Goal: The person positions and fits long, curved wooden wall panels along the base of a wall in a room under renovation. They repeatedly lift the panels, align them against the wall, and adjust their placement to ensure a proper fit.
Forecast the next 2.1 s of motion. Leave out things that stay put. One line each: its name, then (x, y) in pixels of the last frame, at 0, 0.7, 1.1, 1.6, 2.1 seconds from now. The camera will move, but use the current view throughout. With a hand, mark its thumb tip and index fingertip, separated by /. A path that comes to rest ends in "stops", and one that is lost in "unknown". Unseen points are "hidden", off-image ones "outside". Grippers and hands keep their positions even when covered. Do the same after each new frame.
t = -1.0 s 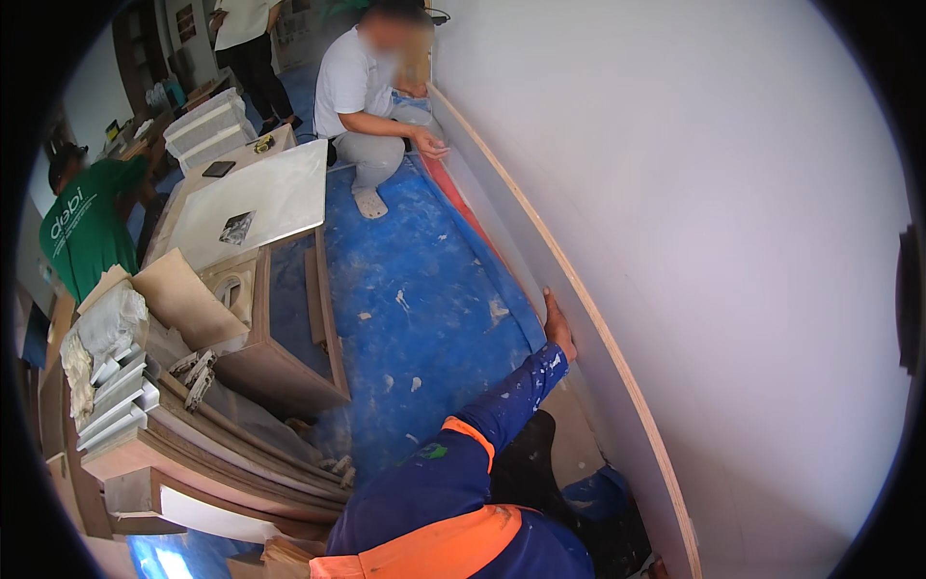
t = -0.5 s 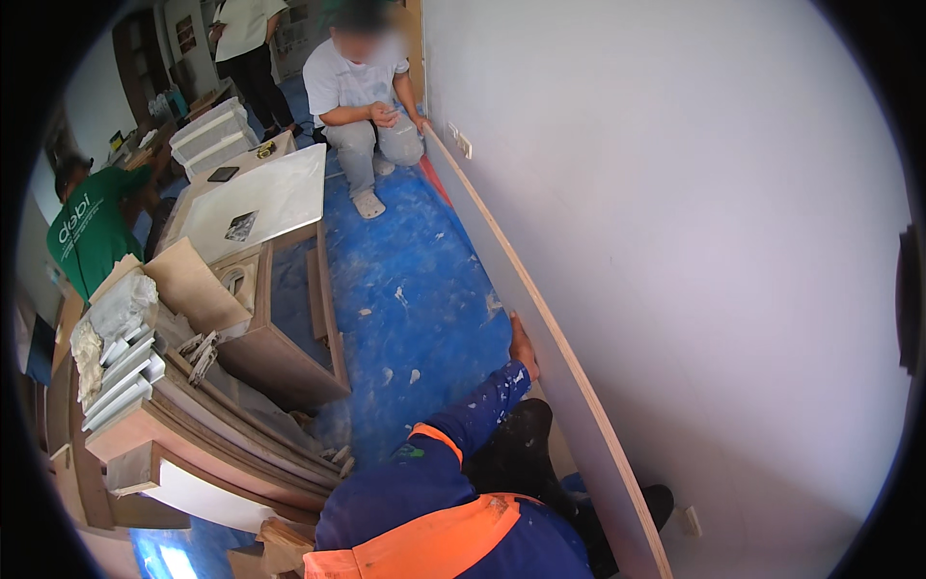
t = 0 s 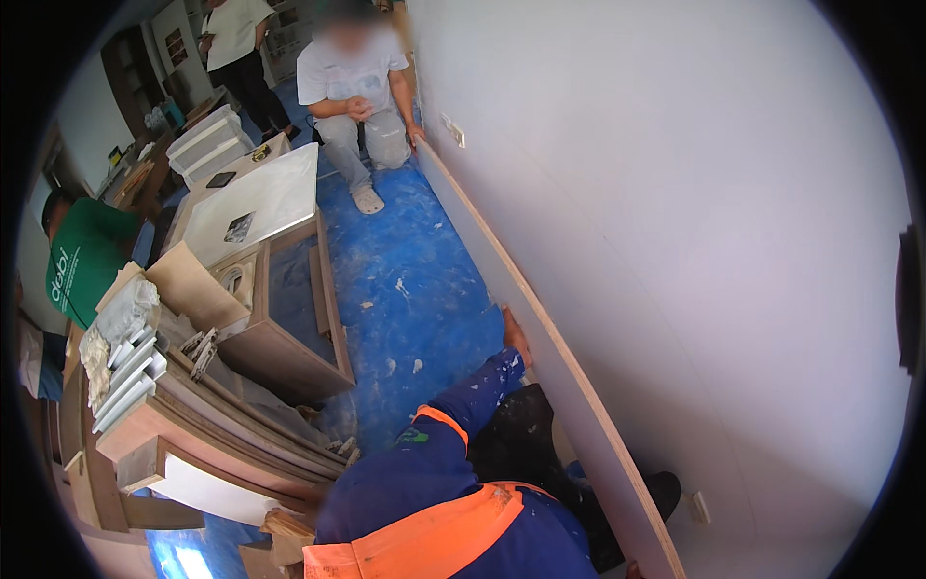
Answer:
long wooden wall panel: (535, 340) (547, 375) (534, 357) (541, 365) (541, 364)
left hand: (503, 304)/(533, 309) (498, 310)/(520, 311) (497, 297)/(503, 308) (546, 300)/(504, 287) (548, 303)/(506, 283)
right hand: (631, 565)/(634, 565) (648, 574)/(665, 566) (656, 566)/(667, 562) (656, 565)/(669, 563) (642, 560)/(658, 547)

